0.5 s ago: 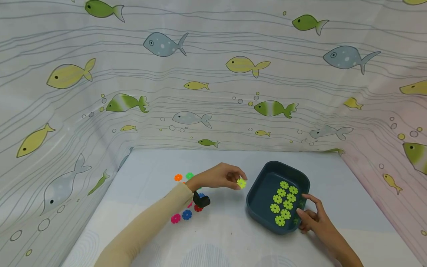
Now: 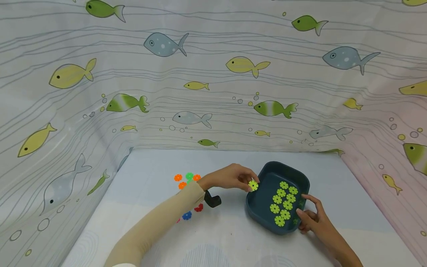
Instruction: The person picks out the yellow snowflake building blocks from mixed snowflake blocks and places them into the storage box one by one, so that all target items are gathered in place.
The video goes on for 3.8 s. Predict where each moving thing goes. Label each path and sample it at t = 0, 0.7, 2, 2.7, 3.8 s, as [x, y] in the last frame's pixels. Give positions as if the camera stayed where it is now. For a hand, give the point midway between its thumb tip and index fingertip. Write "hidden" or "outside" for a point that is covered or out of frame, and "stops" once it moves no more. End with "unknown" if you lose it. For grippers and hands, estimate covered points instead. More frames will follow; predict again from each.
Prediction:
yellow snowflake block: [253, 185] [266, 190] [271, 211] [269, 213] [268, 216]
left hand: [251, 188] [266, 193] [270, 214] [267, 217] [270, 207]

